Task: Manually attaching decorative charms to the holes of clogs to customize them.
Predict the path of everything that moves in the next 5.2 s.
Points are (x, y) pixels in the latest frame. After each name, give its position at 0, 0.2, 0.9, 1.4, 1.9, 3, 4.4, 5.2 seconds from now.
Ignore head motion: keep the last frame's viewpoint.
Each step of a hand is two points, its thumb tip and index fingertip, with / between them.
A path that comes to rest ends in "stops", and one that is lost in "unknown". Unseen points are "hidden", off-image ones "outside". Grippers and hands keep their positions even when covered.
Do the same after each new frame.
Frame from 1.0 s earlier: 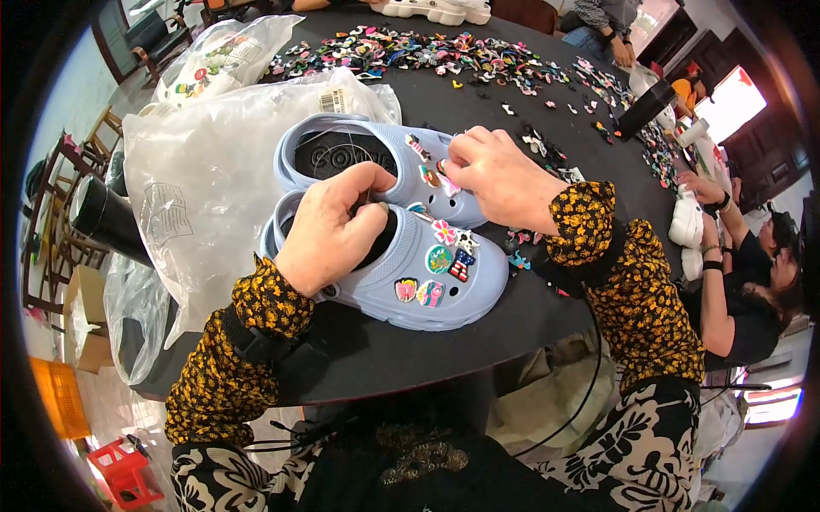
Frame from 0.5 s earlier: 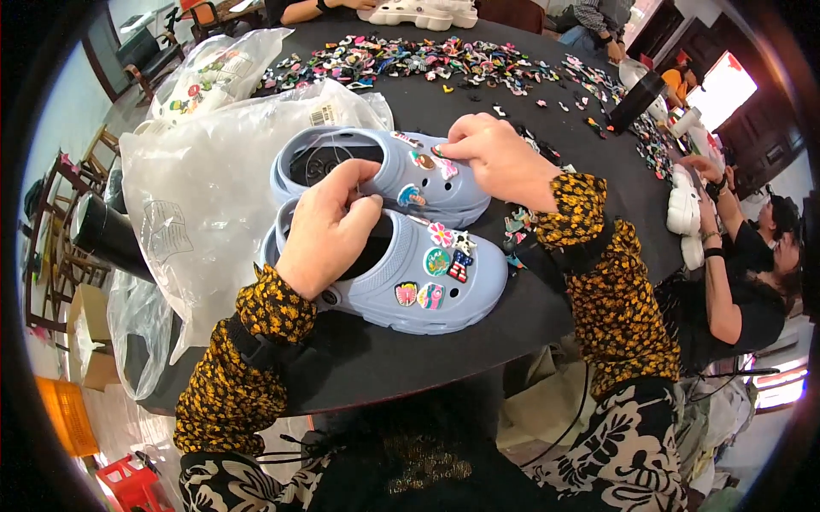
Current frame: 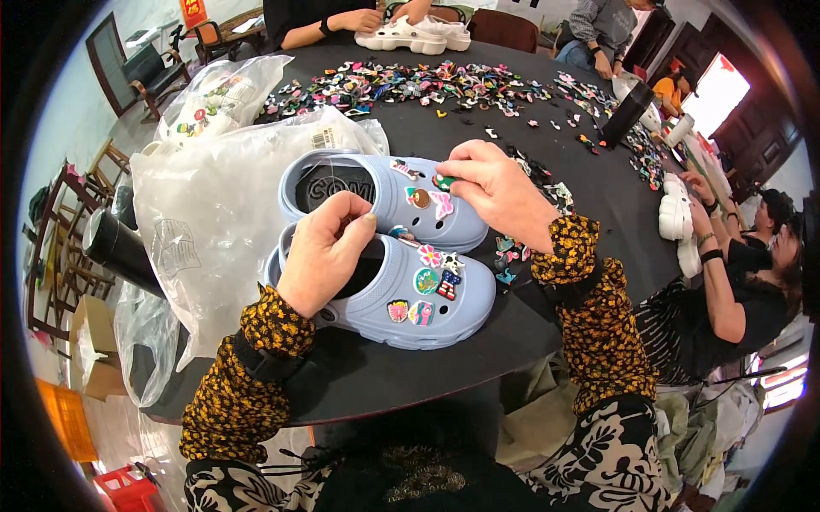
pair of light blue clogs with charms: (387, 248) (386, 247) (384, 248) (384, 248) (388, 248) (360, 239) (606, 184) (606, 213)
left hand: (367, 219)/(365, 219) (370, 220)/(366, 220) (368, 221)/(363, 220) (368, 219)/(365, 218) (360, 225)/(360, 212) (321, 226)/(324, 205) (603, 153)/(596, 133) (463, 251)/(467, 245)
right hand: (457, 186)/(446, 172) (458, 187)/(449, 177) (481, 207)/(474, 183) (525, 288)/(522, 273) (520, 291)/(518, 281) (516, 290)/(518, 280) (521, 298)/(525, 288) (510, 287)/(513, 278)

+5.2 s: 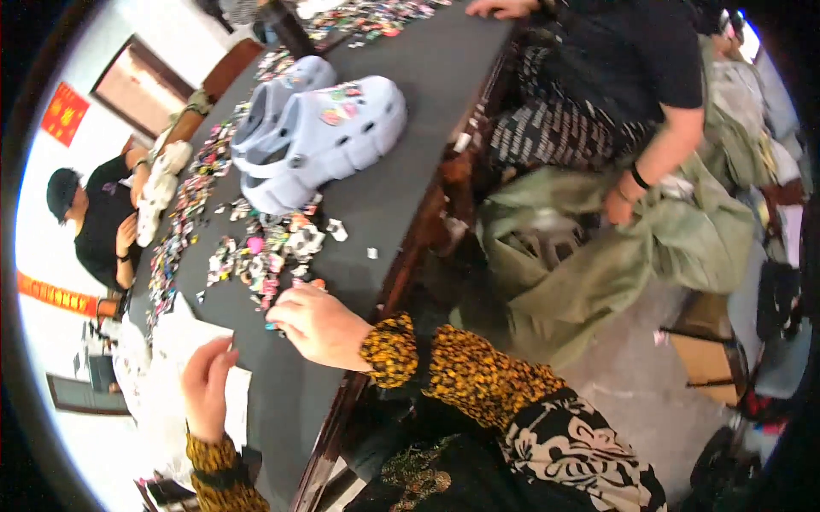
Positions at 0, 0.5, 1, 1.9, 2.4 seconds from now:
green woven sack of clogs: (564, 262) (564, 262) (564, 262) (551, 278) (538, 274)
left hand: (220, 355)/(227, 342) (271, 438)/(272, 427) (289, 442)/(284, 429) (282, 441)/(276, 429) (279, 446)/(275, 435)
right hand: (284, 326)/(276, 320) (290, 322)/(282, 319) (509, 248)/(503, 237) (529, 328)/(531, 328) (579, 269)/(586, 254)

